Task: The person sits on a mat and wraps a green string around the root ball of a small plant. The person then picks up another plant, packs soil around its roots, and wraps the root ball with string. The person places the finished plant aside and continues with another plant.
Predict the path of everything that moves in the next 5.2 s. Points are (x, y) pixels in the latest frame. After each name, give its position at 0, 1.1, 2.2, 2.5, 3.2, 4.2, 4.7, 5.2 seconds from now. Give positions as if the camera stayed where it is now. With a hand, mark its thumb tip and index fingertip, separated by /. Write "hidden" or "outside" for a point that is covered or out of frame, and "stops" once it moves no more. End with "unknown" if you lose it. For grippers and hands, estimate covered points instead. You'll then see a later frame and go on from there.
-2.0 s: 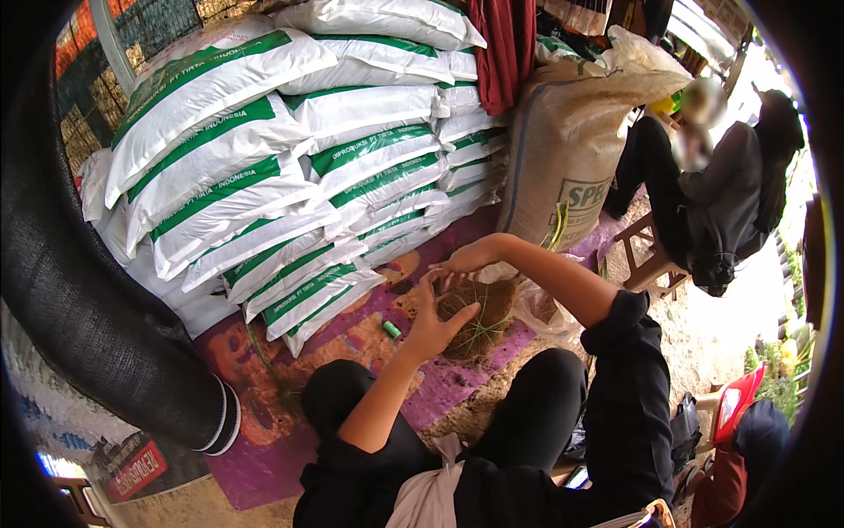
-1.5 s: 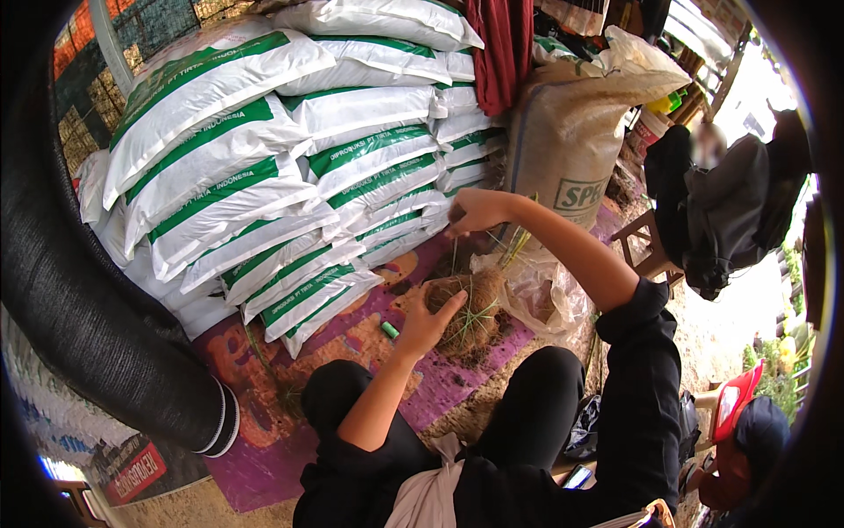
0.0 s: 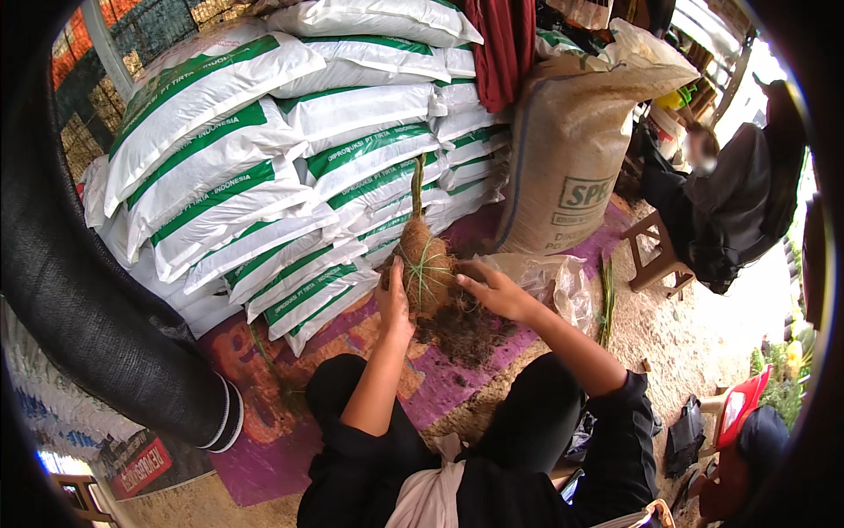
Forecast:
plant with string-wrapped coir root ball: (425, 271) (418, 267) (419, 267) (444, 286) (467, 316) (462, 324) (441, 293) (419, 277)
left hand: (396, 259)/(399, 257) (388, 259)/(393, 255) (382, 258)/(402, 248) (409, 270)/(434, 262) (441, 295)/(454, 292) (458, 307)/(458, 298) (427, 275)/(428, 271) (403, 264)/(402, 257)
right hand: (465, 277)/(467, 271) (493, 272)/(490, 278) (492, 299)/(491, 297) (470, 283)/(461, 268) (482, 235)/(479, 222) (462, 272)/(479, 269) (471, 217)/(485, 214) (444, 287)/(455, 294)

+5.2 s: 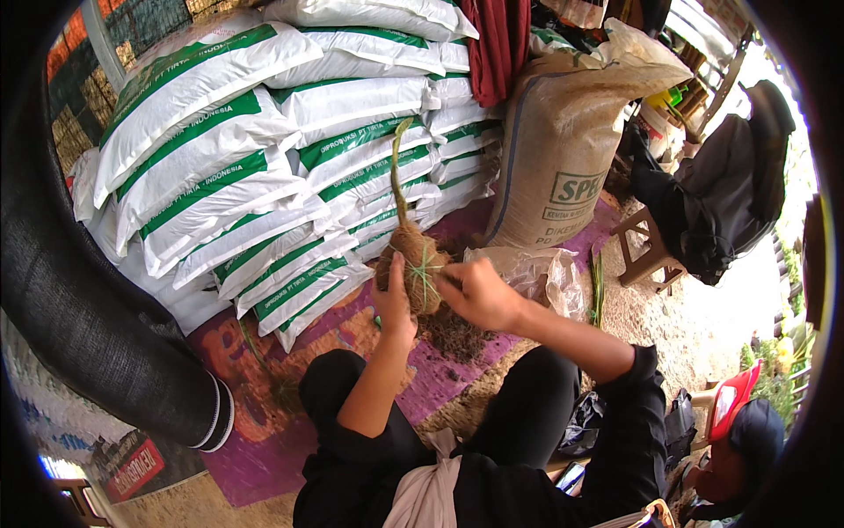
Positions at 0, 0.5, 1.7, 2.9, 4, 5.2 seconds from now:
plant with string-wrapped coir root ball: (413, 269) (397, 267) (398, 264) (396, 259) (416, 265) (458, 304)
left hand: (397, 256)/(396, 249) (367, 256)/(377, 246) (362, 255)/(385, 241) (365, 255)/(377, 242) (378, 258)/(401, 246) (436, 281)/(452, 282)
right hand: (440, 278)/(450, 285) (432, 316)/(442, 337) (422, 300)/(437, 317) (444, 317)/(455, 337) (435, 291)/(442, 303) (464, 277)/(456, 273)

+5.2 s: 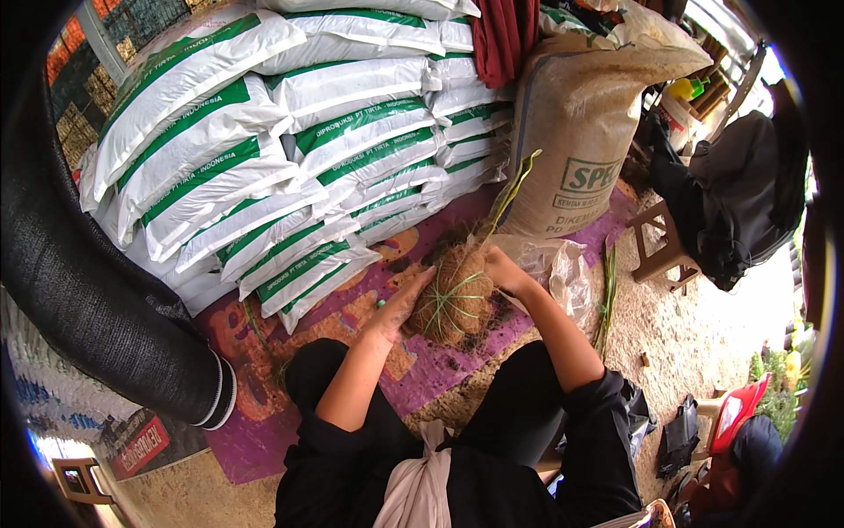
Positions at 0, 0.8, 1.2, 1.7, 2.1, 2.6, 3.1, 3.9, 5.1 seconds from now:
plant with string-wrapped coir root ball: (455, 293) (433, 268) (408, 264) (208, 355) (254, 377) (273, 363) (282, 356) hidden hidden
left hand: (430, 269)/(448, 271) (416, 257)/(400, 248) (395, 275)/(373, 233) (210, 364)/(194, 344) (241, 375)/(240, 372) (268, 344)/(267, 351) (276, 335)/(267, 346) (386, 290)/(390, 275) (477, 342)/(472, 338)
right hand: (464, 266)/(456, 261) (440, 274)/(444, 238) (412, 302)/(414, 233) (233, 354)/(211, 288) (270, 324)/(263, 310) (302, 327)/(300, 322) (339, 316)/(339, 313) (442, 323)/(438, 320) outside/(425, 521)

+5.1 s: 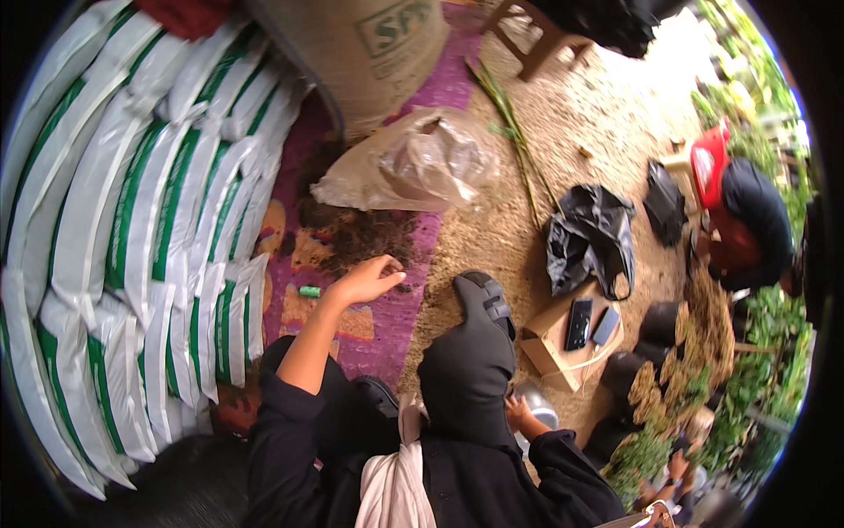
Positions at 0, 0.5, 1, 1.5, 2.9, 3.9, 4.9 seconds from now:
small grey stool: (533, 407) (517, 420) hidden hidden hidden hidden (468, 369)
left hand: (403, 276)/(398, 268) (394, 275)/(386, 262) (338, 303)/(324, 282) (329, 322)/(317, 301) (345, 334)/(323, 308) (386, 313)/(383, 310) (389, 302)/(383, 295)
right hand: (513, 430)/(499, 411) (513, 417)/(492, 395) (523, 385)/(510, 365) (526, 366)/(520, 351) (440, 241)/(428, 214) (472, 383)/(466, 374) (434, 331)/(426, 315)

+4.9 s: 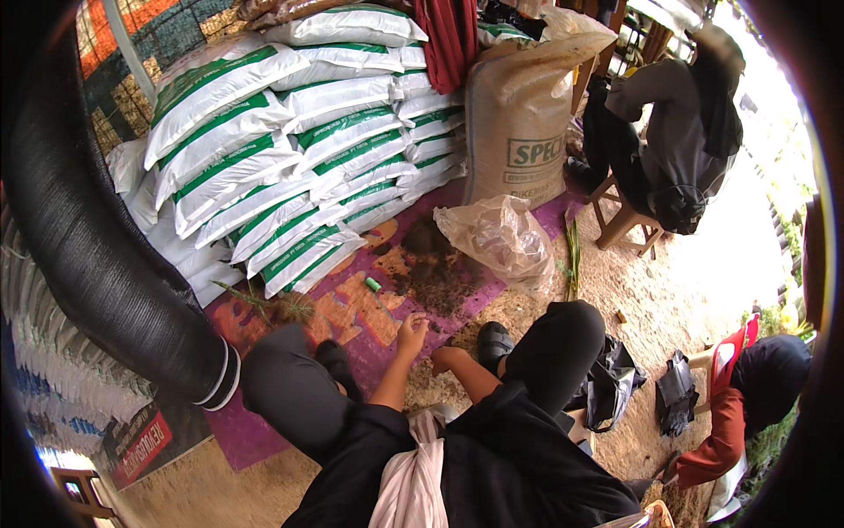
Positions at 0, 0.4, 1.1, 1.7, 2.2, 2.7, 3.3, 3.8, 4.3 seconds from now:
translucent plastic bag: (501, 239) (501, 239) (554, 247) (505, 230) stops
dark soil ball: (422, 238) (422, 238) (422, 238) (422, 238) (422, 238) (419, 252) (397, 247) (374, 257) (375, 259)
left hand: (423, 320)/(422, 315) (407, 313)/(407, 309) (386, 309)/(386, 309) (388, 304)/(389, 306) (382, 309)/(381, 310) (381, 308)/(381, 309) (388, 263)/(383, 259) (363, 263)/(360, 258) (363, 267)/(370, 263)
right hand: (433, 376)/(435, 365) (426, 308)/(427, 295) (526, 267)/(544, 252) (463, 248)/(473, 245) (439, 241)/(448, 225) (427, 255)/(415, 240) (399, 250)/(413, 245) (375, 271)/(388, 240) (380, 262)/(388, 242)

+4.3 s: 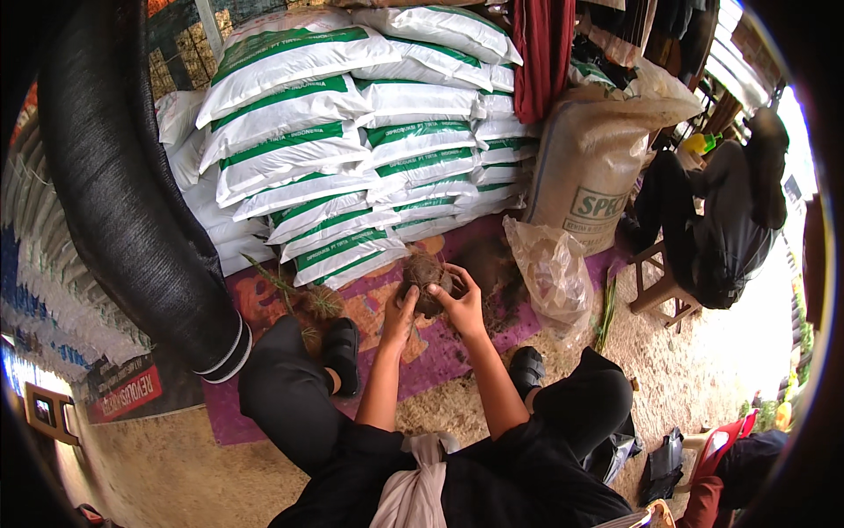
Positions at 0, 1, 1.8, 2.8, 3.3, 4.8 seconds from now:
dark soil ball: (425, 280) (416, 297) (438, 292) (439, 297) (443, 289) (453, 298)
left hand: (410, 285)/(416, 281) (408, 298)/(407, 295) (431, 304)/(426, 292) (425, 297)/(417, 296) (442, 297)/(437, 289) (422, 289)/(426, 286)
right hand: (431, 286)/(443, 265) (461, 277)/(485, 261) (443, 290)/(450, 274) (504, 281)/(505, 278) (456, 287)/(460, 276) (471, 289)/(464, 281)

